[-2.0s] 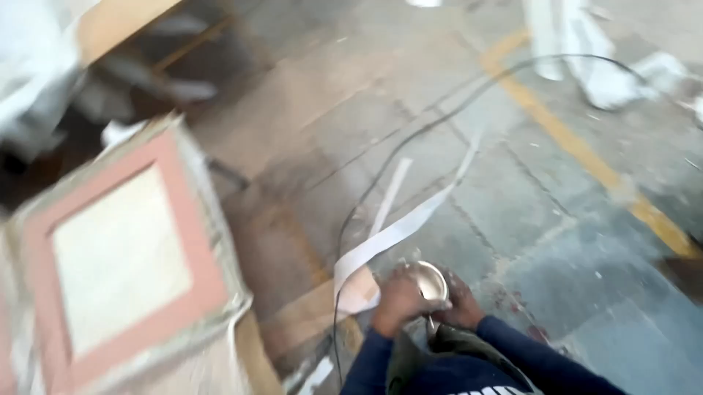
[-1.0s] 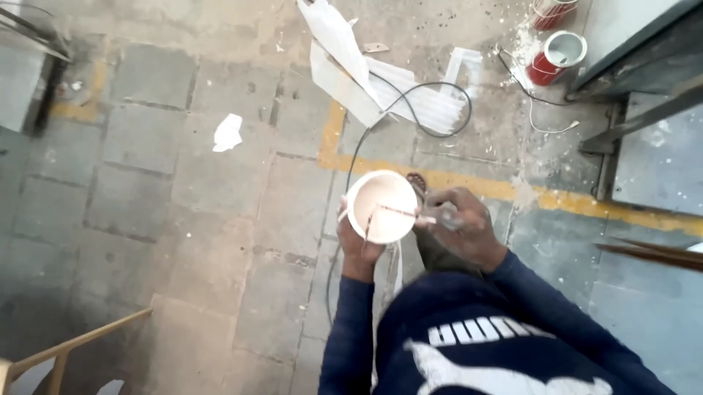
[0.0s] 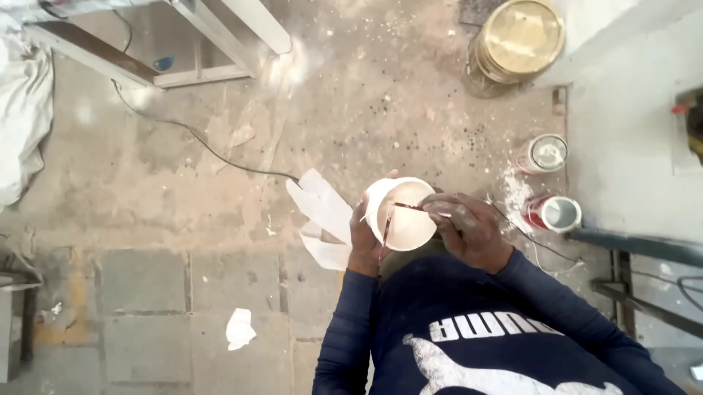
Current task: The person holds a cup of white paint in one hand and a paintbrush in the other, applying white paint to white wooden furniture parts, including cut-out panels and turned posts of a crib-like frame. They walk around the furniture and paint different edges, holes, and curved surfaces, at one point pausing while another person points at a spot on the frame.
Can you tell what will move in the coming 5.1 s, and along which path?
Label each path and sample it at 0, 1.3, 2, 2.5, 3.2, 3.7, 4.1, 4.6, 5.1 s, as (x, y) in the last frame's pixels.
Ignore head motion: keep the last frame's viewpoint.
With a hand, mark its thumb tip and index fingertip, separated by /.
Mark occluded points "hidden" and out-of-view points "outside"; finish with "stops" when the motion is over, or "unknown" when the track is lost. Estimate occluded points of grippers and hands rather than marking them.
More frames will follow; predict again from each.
white paint cup: (401, 213) outside outside outside outside outside outside outside outside
thin maroon-handled paintbrush: (422, 210) outside outside outside outside outside outside outside outside
left hand: (363, 190)/(397, 171) outside outside outside outside outside outside outside outside
right hand: (437, 210)/(434, 205) outside outside outside outside outside outside outside outside

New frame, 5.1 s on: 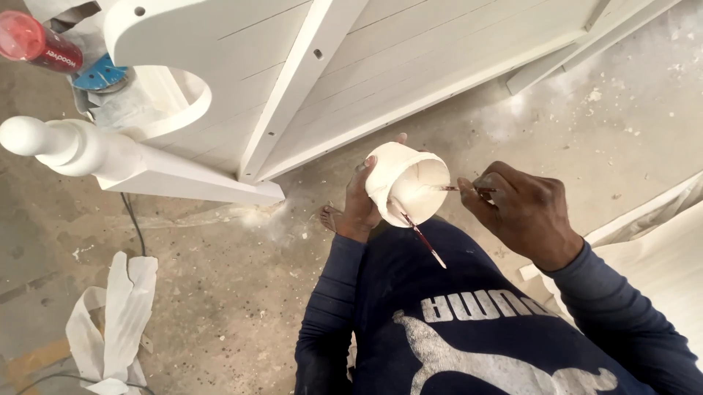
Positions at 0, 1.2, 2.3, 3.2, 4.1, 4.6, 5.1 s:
white paint cup: (408, 184) (413, 176) (413, 181) (412, 185) (365, 183) (317, 170) (283, 138)
thin maroon-handled paintbrush: (459, 189) (471, 193) (478, 202) (457, 193) (442, 189) (397, 148) (344, 53)
left hand: (372, 156)/(402, 141) (380, 144)/(409, 134) (379, 149)/(407, 139) (377, 153)/(409, 144) (324, 155)/(356, 139) (265, 145)/(308, 124) (223, 132)/(260, 97)
right hand: (460, 188)/(483, 197) (499, 220)/(481, 196) (502, 226)/(493, 217) (460, 204)/(457, 192) (450, 188)/(442, 180) (417, 144)/(401, 149) (342, 67)/(337, 84)

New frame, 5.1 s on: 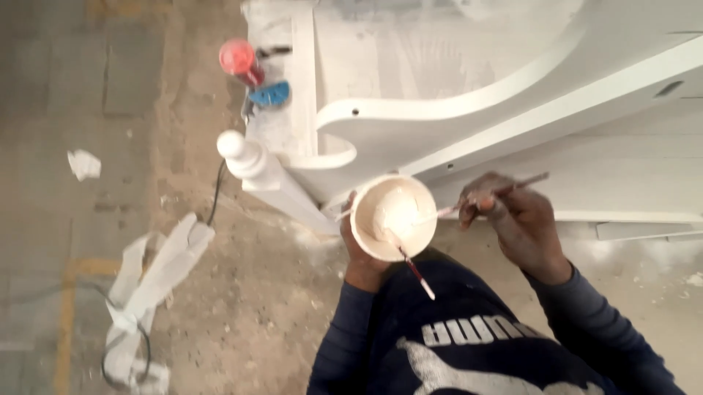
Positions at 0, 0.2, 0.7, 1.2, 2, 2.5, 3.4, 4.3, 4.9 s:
white paint cup: (393, 217) (393, 206) (370, 190) (358, 187) (367, 199) (408, 225) outside outside outside
thin maroon-handled paintbrush: (485, 196) (474, 173) (426, 150) (417, 157) (437, 176) (508, 214) outside outside outside
left hand: (352, 194)/(390, 179) (348, 185)/(382, 171) (328, 164)/(356, 156) (320, 155)/(353, 151) (328, 170)/(360, 163) (369, 202)/(422, 189) (544, 382)/(583, 360) outside outside
right hand: (481, 208)/(467, 211) (477, 174)/(465, 178) (438, 139)/(429, 154) (431, 153)/(416, 163) (464, 172)/(440, 174) (525, 219)/(508, 215) outside outside outside

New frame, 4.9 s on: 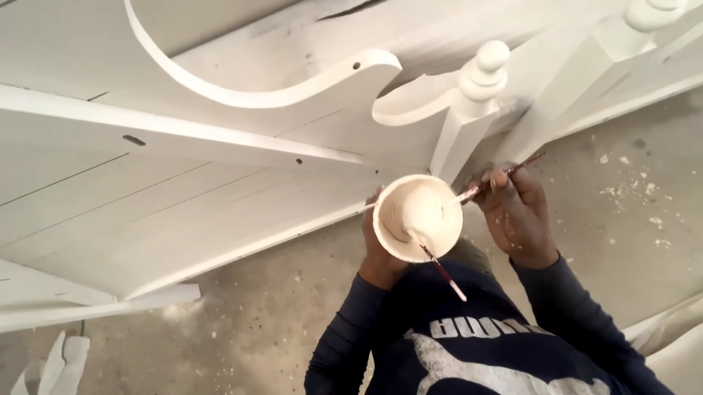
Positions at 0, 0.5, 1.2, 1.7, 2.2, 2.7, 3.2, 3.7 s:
white paint cup: (417, 218) (407, 163) (397, 146) (395, 149) (391, 152) (388, 154) (373, 160) (370, 162)
thin maroon-handled paintbrush: (492, 181) (470, 66) outside outside (377, 37) (365, 46) (340, 50) (334, 66)
left hand: (378, 190)/(425, 182) (360, 166)/(388, 137) (351, 149)/(372, 122) (353, 150)/(372, 132) (345, 152)/(367, 128) (345, 156)/(362, 135) (328, 162)/(348, 138) (327, 163)/(344, 141)
right hand: (504, 185)/(494, 189) (479, 58)/(466, 75) outside (371, 1)/(376, 2) (362, 51)/(363, 34) (356, 60)/(352, 45) (340, 65)/(339, 55) (334, 77)/(331, 64)

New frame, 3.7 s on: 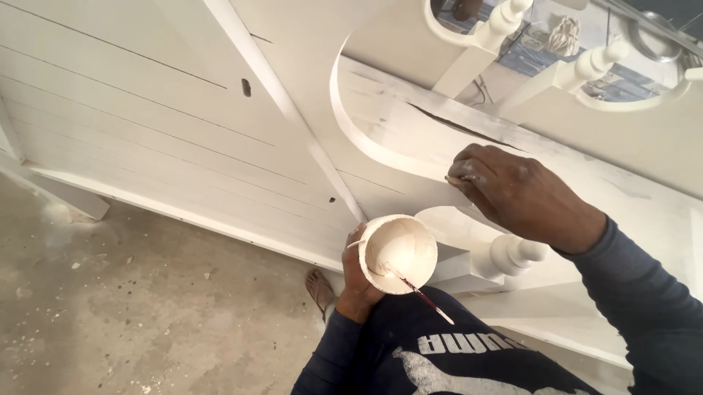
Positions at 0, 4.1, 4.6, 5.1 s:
thin maroon-handled paintbrush: (464, 178) (451, 137) (460, 167) (466, 167)
right hand: (456, 185)/(463, 174) (432, 151)/(442, 161) (442, 167)/(451, 173) (442, 167)/(451, 168)

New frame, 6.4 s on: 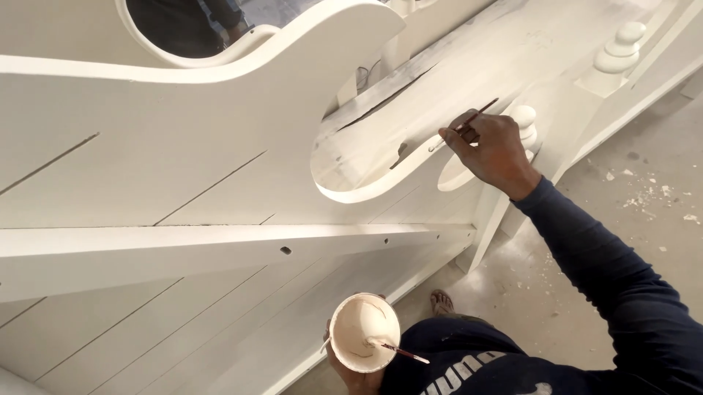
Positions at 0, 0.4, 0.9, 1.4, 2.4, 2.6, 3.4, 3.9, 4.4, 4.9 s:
white paint cup: (365, 331) (365, 330) (366, 331) (364, 329) (363, 329) (361, 329) (351, 343) (357, 364) outside outside
thin maroon-handled paintbrush: (464, 124) (459, 120) (449, 106) (426, 116) (437, 127) (468, 110) hidden hidden hidden hidden
left hand: (331, 322)/(359, 299) (332, 324)/(359, 299) (332, 325)/(357, 301) (335, 326)/(348, 307) (329, 324)/(349, 302) (328, 323)/(350, 300) (316, 338)/(343, 310) (320, 348)/(353, 325) outside/(368, 387) outside
right hand: (443, 131)/(454, 132) (437, 128)/(449, 132) (430, 118)/(448, 127) (418, 127)/(436, 129) (427, 137)/(438, 132) (450, 117)/(451, 116) (494, 183)/(495, 166) (495, 323)/(502, 313) (515, 375)/(519, 376) outside

